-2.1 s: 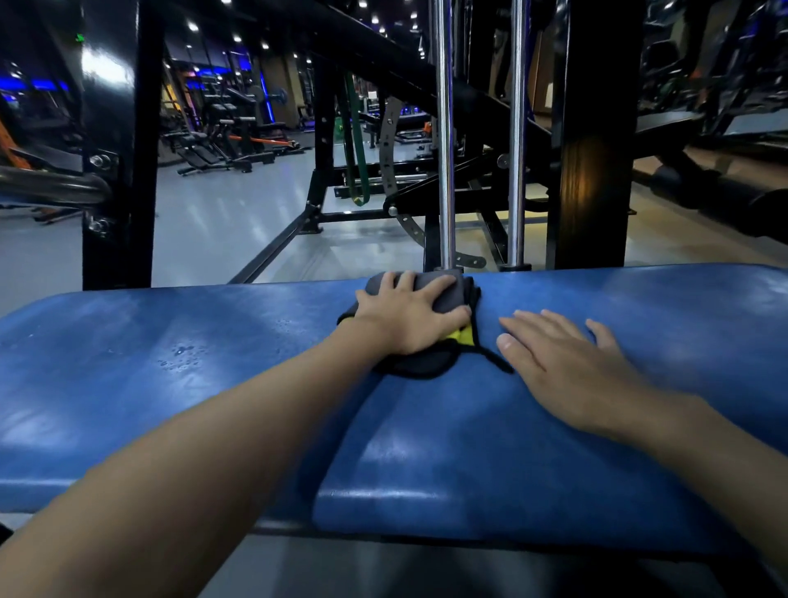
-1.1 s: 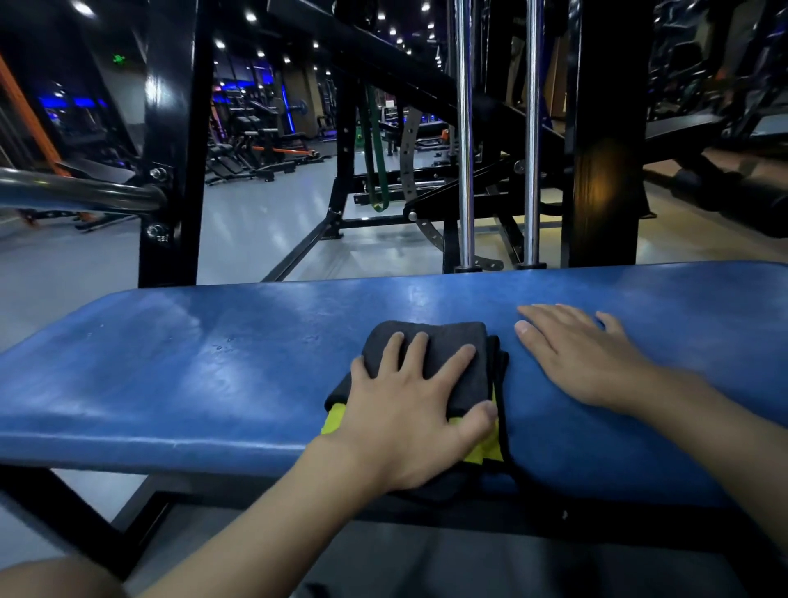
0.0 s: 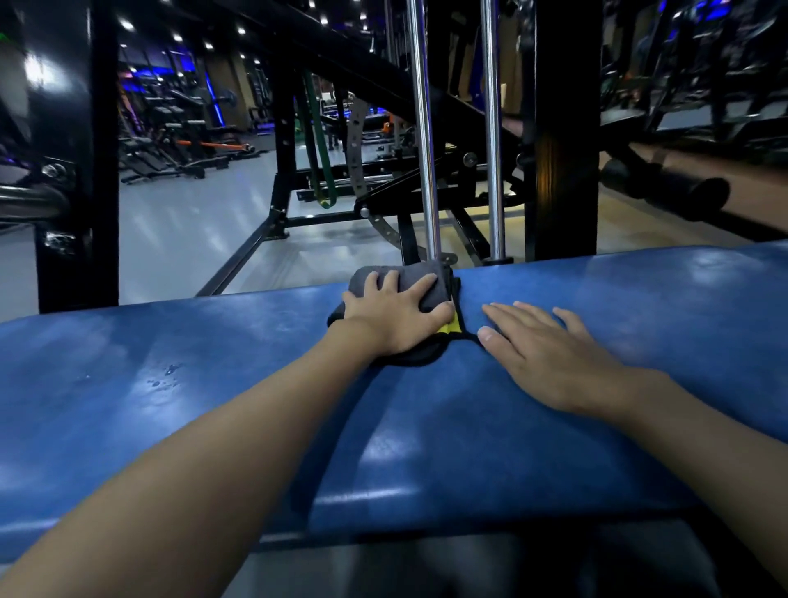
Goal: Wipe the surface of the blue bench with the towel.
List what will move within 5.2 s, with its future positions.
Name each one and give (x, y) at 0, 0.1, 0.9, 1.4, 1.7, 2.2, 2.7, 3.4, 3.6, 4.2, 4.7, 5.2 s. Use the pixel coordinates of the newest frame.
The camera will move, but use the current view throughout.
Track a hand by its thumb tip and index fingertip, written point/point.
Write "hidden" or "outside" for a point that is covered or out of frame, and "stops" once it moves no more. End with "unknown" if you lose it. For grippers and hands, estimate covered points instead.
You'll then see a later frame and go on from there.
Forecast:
gray and yellow towel: (400, 313) (399, 336) (384, 373) (387, 305) (371, 372) (359, 419) (364, 303) (328, 447) (327, 455) (347, 309) (322, 381) (305, 439)
left hand: (450, 305)/(430, 274) (454, 326)/(435, 290) (450, 360)/(432, 310) (433, 297)/(416, 267) (436, 367)/(419, 316) (441, 404)/(416, 336) (415, 285)/(396, 261) (410, 453)/(394, 360) (421, 463)/(394, 362) (396, 297)/(382, 267) (391, 382)/(381, 326) (384, 430)/(372, 350)
right hand: (484, 328)/(482, 303) (485, 328)/(485, 304) (462, 323)/(464, 301) (463, 328)/(467, 300) (465, 326)/(471, 300) (451, 317)/(450, 301) (441, 332)/(439, 311) (443, 328)/(450, 305) (431, 328)/(430, 322) (419, 335)/(424, 307) (423, 332)/(432, 304) (401, 330)/(407, 307)

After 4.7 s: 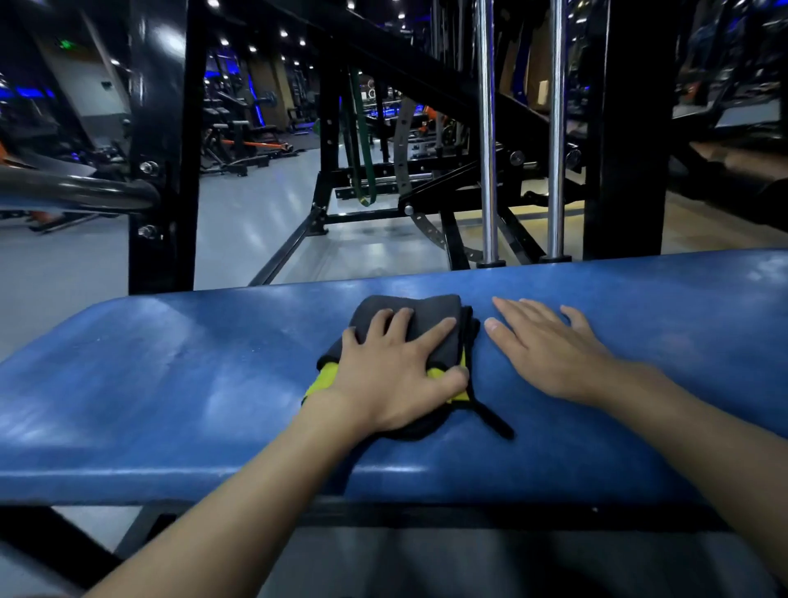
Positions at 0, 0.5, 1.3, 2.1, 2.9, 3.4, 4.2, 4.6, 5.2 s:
gray and yellow towel: (396, 364) (388, 414) (391, 313) (368, 403) (378, 321) (346, 422) (366, 302) (332, 391) (341, 350)
left hand: (465, 367)/(450, 315) (467, 408)/(445, 337) (444, 308)/(433, 275) (446, 398)/(430, 334) (431, 318)/(421, 283) (422, 423)/(409, 344) (413, 291)/(401, 265) (396, 385)/(390, 331) (397, 335)/(384, 298)
right hand: (492, 322)/(496, 297) (472, 319)/(473, 299) (471, 323)/(471, 305) (465, 325)/(464, 311) (464, 327)/(462, 314) (452, 321)/(452, 314) (439, 329)/(444, 309) (441, 325)/(444, 311) (416, 325)/(422, 309)

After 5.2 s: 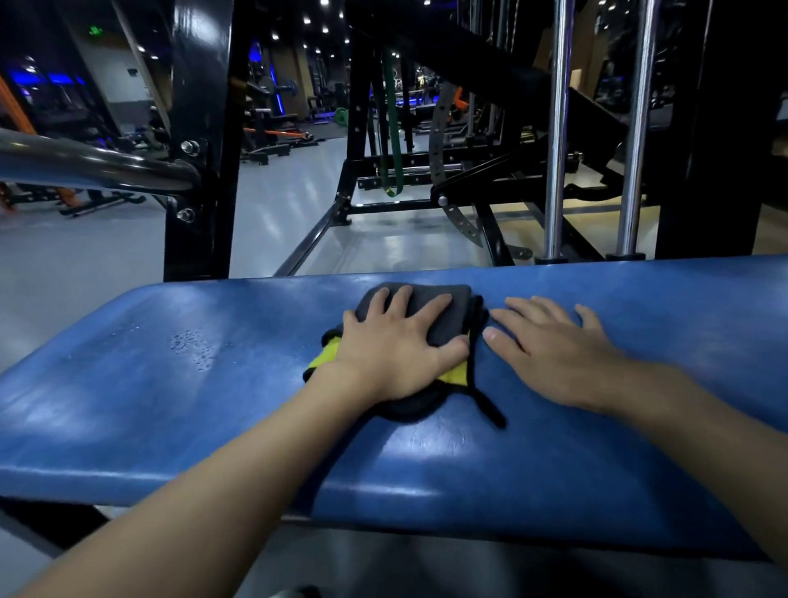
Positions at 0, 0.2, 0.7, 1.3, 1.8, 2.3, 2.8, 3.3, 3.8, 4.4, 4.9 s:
gray and yellow towel: (400, 350) (405, 304) (401, 334) (381, 400) (401, 295) (374, 359) (346, 419) (379, 295) (342, 367) (327, 371) (354, 297)
left hand: (468, 337)/(446, 294) (460, 289)/(442, 259) (462, 330)/(443, 290) (467, 384)/(446, 326) (453, 279)/(442, 255) (439, 352)/(431, 307) (423, 426)/(419, 344) (429, 285)/(416, 256) (406, 372)/(400, 315) (391, 363)/(391, 308) (401, 289)/(392, 259)
right hand: (489, 326)/(487, 308) (490, 327)/(487, 307) (496, 318)/(487, 310) (484, 320)/(480, 305) (481, 329)/(476, 308) (484, 324)/(484, 308) (463, 317)/(463, 312) (449, 339)/(457, 312) (453, 333)/(458, 316) (420, 324)/(423, 310) (420, 326)/(426, 308)

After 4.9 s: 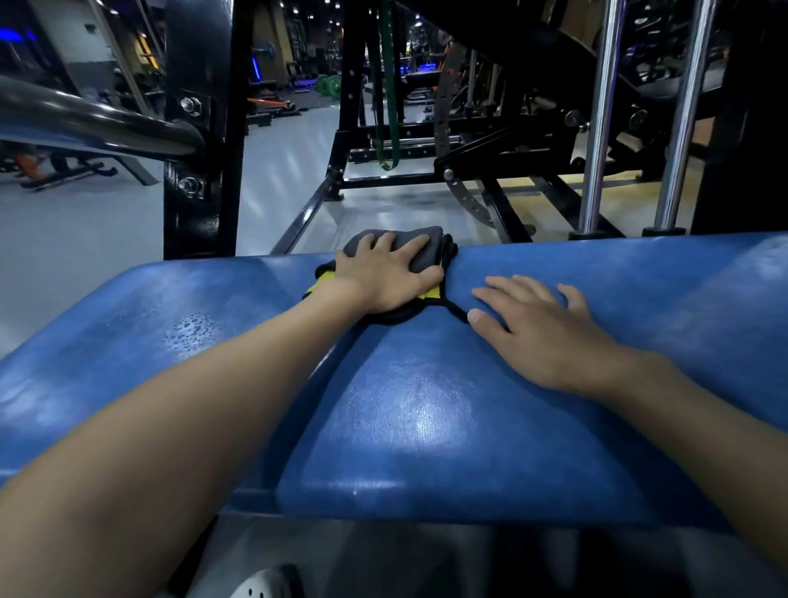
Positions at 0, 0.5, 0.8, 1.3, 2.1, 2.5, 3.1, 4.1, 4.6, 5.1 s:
gray and yellow towel: (385, 275) (351, 401) (350, 399) (368, 278) (310, 419) (322, 355) (332, 293) (297, 333) (310, 291) (227, 422)
left hand: (440, 267)/(424, 234) (431, 406)/(416, 322) (436, 389)/(417, 312) (424, 262)/(408, 232) (387, 422)/(382, 334) (387, 335)/(379, 283) (383, 283)/(373, 249) (358, 319)/(350, 274) (362, 285)/(353, 250) (293, 423)/(305, 337)
right hand: (474, 307)/(470, 287) (478, 304)/(473, 298) (464, 291)/(460, 291) (457, 311)/(457, 285) (456, 312)/(463, 287) (432, 304)/(427, 286) (427, 307)/(427, 285) (390, 314)/(396, 289) stops

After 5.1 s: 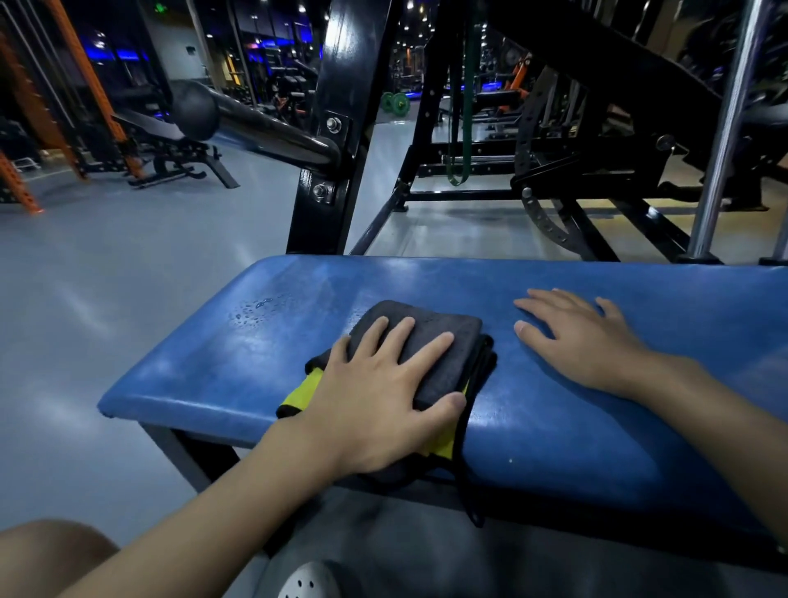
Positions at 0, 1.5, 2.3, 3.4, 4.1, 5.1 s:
gray and yellow towel: (392, 388) (366, 398) (389, 281) (344, 344) (361, 297) (346, 293)
left hand: (459, 394)/(450, 327) (430, 401)/(417, 330) (438, 271)/(427, 243) (406, 342)/(401, 291) (412, 294)/(404, 261) (397, 287)/(388, 255)
right hand: (517, 320)/(514, 298) (494, 316)/(494, 296) (458, 304)/(457, 288) (441, 308)/(445, 290) (440, 309)/(444, 287) (418, 309)/(425, 285)

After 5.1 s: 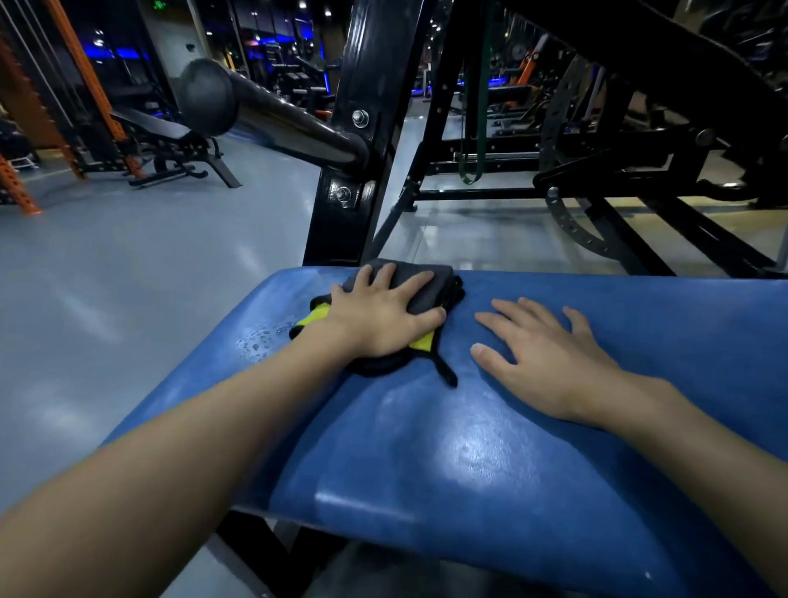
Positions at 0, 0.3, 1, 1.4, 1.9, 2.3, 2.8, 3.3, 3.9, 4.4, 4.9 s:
gray and yellow towel: (379, 316) (384, 295) (310, 444) (345, 330) (350, 311) (284, 428) (311, 337) (321, 303) (248, 418) (304, 294) (229, 374)
left hand: (442, 310)/(427, 270) (438, 289)/(425, 257) (391, 457)/(378, 357) (406, 321)/(393, 281) (399, 307)/(389, 272) (351, 430)/(349, 354) (366, 327)/(362, 286) (366, 298)/(361, 268) (330, 403)/(319, 337) (353, 279)/(342, 253) (288, 369)/(294, 314)
right hand: (475, 340)/(475, 307) (476, 339)/(474, 308) (471, 337)/(469, 306) (423, 336)/(432, 302) (434, 327)/(434, 300) (436, 330)/(436, 305) (404, 324)/(409, 296) (405, 322)/(408, 296) (384, 314)/(388, 286) (375, 323)/(380, 295) (377, 324)/(382, 297)

